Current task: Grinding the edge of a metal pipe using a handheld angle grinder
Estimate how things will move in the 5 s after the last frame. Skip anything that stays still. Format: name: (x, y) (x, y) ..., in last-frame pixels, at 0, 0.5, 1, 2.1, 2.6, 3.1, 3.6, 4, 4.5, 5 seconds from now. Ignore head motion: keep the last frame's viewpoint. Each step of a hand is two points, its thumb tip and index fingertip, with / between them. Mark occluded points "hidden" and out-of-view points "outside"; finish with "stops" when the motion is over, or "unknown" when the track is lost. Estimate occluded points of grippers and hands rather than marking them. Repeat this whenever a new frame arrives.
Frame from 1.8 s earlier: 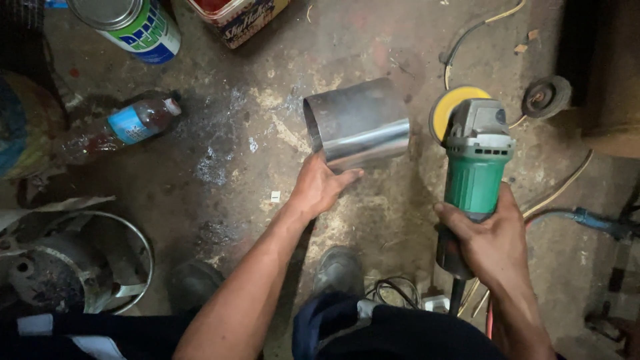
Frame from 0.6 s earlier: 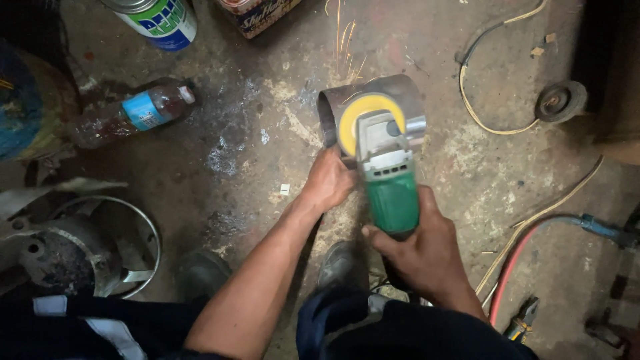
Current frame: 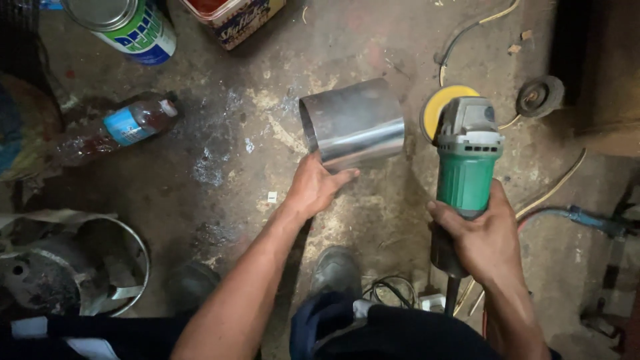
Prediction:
green angle grinder with yellow disc: (466, 173) (447, 169) (404, 180) (449, 170) (422, 173) (374, 187) (464, 173) (449, 165) (394, 179) (401, 180)
left hand: (357, 175)/(349, 158) (353, 176)/(347, 155) (353, 177)/(346, 159) (358, 172)/(349, 151) (354, 174)/(344, 156) (348, 174)/(347, 154) (352, 177)/(343, 157) (352, 180)/(343, 163) (358, 170)/(344, 153) (358, 171)/(348, 144)
right hand: (417, 210)/(453, 194) (414, 207)/(448, 187) (377, 222)/(412, 195) (410, 209)/(441, 194) (394, 212)/(426, 191) (351, 230)/(383, 206) (419, 209)/(448, 195) (404, 205)/(436, 189) (369, 219)/(399, 201) (375, 219)/(404, 197)

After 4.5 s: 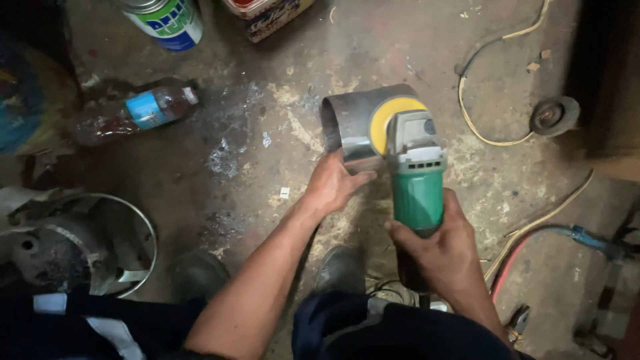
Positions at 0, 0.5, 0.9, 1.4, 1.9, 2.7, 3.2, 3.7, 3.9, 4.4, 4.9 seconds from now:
short metal pipe: (368, 126) (370, 126) (376, 128) (371, 126) (376, 128) (385, 121) (379, 124) (379, 124) (378, 125) (375, 124) (370, 124)
green angle grinder with yellow disc: (417, 187) (423, 188) (486, 183) (445, 182) (393, 194) (493, 203) (482, 203) (471, 191) (472, 184) (469, 179) (433, 182)
left hand: (377, 175)/(363, 157) (378, 176)/(370, 149) (377, 175)/(365, 153) (377, 176)/(365, 146) (373, 177)/(377, 167) (391, 152)/(374, 141) (378, 151)/(351, 155) (384, 158)/(380, 140) (384, 159)/(384, 152) (382, 166)/(375, 144) (380, 166)/(377, 140)
right hand: (389, 223)/(419, 208) (395, 224)/(424, 204) (450, 212)/(479, 205) (415, 218)/(443, 207) (369, 236)/(396, 214) (447, 226)/(473, 222) (448, 230)/(468, 222) (437, 217)/(461, 210) (438, 213)/(464, 206) (436, 207)/(463, 197) (405, 216)/(433, 200)

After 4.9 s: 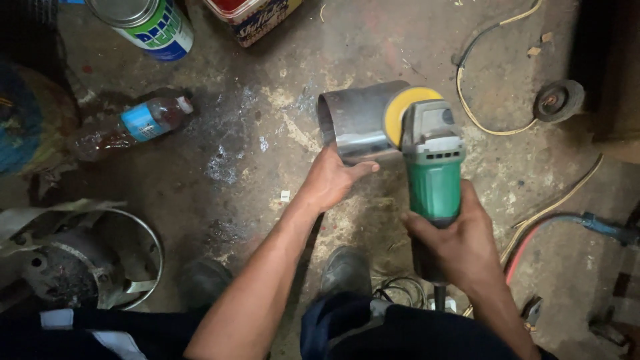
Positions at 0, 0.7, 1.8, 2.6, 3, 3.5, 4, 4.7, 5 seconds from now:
green angle grinder with yellow disc: (434, 179) (421, 184) (453, 176) (448, 177) (486, 180) (462, 174) (407, 184) (490, 178) (477, 174)
left hand: (379, 165)/(375, 138) (379, 169)/(376, 150) (380, 166)/(372, 151) (377, 172)/(366, 149) (379, 166)/(372, 142) (380, 166)/(368, 147) (378, 166)/(376, 148) (381, 166)/(367, 143) (379, 167)/(374, 143)
right hand: (407, 216)/(435, 197) (398, 221)/(426, 200) (423, 212)/(451, 199) (409, 221)/(446, 194) (454, 213)/(479, 198) (432, 210)/(459, 192) (384, 225)/(418, 206) (457, 209)/(482, 199) (446, 208)/(470, 191)

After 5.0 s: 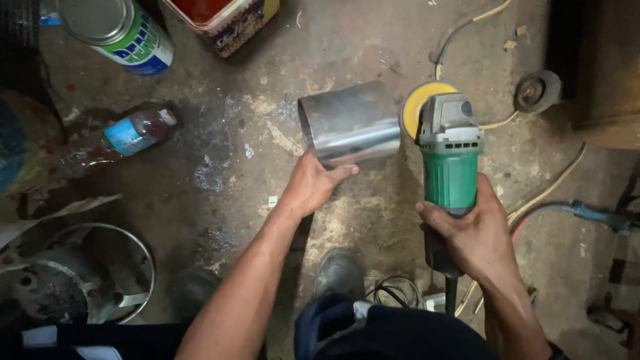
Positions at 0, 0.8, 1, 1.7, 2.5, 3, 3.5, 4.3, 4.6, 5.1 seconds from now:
green angle grinder with yellow disc: (450, 169) (378, 180) (393, 175) (452, 165) (400, 170) (373, 178) (468, 166) (422, 163) (378, 174) (436, 165)
left hand: (357, 168)/(352, 145) (350, 166)/(360, 155) (357, 168)/(351, 144) (358, 164)/(341, 150) (356, 162)/(353, 145) (355, 164)/(358, 147) (359, 165)/(351, 156) (358, 164)/(353, 148) (357, 162)/(358, 142) (361, 166)/(354, 145)
right hand: (422, 204)/(446, 187) (358, 221)/(388, 202) (371, 216)/(399, 194) (425, 199)/(449, 176) (377, 211)/(408, 192) (353, 220)/(377, 193) (439, 199)/(465, 185) (395, 203)/(424, 181) (357, 217)/(383, 190) (400, 208)/(430, 182)

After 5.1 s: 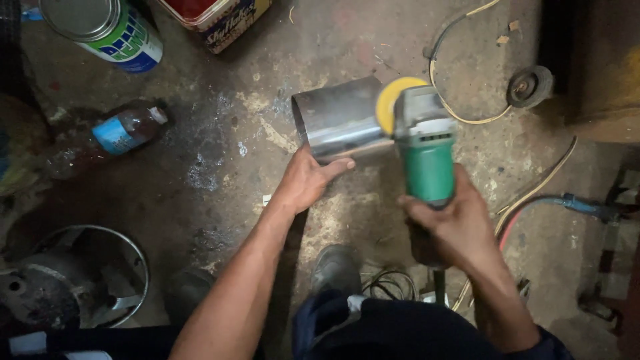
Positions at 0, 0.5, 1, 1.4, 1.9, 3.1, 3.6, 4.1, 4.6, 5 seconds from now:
green angle grinder with yellow disc: (428, 162) (448, 161) (427, 159) (361, 176) (434, 163) (400, 163) (405, 164) (441, 160) (379, 172) (439, 161)
right hand: (393, 206)/(422, 179) (405, 200)/(437, 179) (387, 205)/(417, 182) (341, 225)/(371, 189) (400, 207)/(430, 181) (375, 204)/(401, 182) (381, 202)/(404, 178) (414, 195)/(436, 178) (359, 214)/(387, 196) (412, 198)/(439, 175)

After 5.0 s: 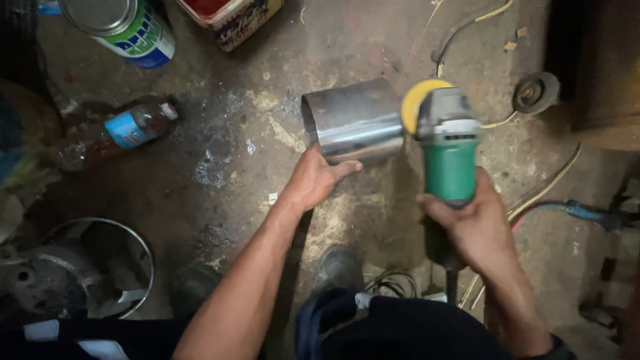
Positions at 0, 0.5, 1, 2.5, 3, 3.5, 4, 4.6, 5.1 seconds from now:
green angle grinder with yellow disc: (449, 163) (457, 162) (439, 156) (456, 157) (434, 156) (375, 170) (445, 159) (452, 156) (422, 159)
right hand: (421, 199)/(449, 177) (426, 194)/(451, 177) (412, 194)/(439, 176) (428, 194)/(450, 178) (408, 195)/(433, 178) (357, 215)/(384, 190) (419, 197)/(446, 178) (414, 196)/(444, 177) (390, 204)/(422, 179)

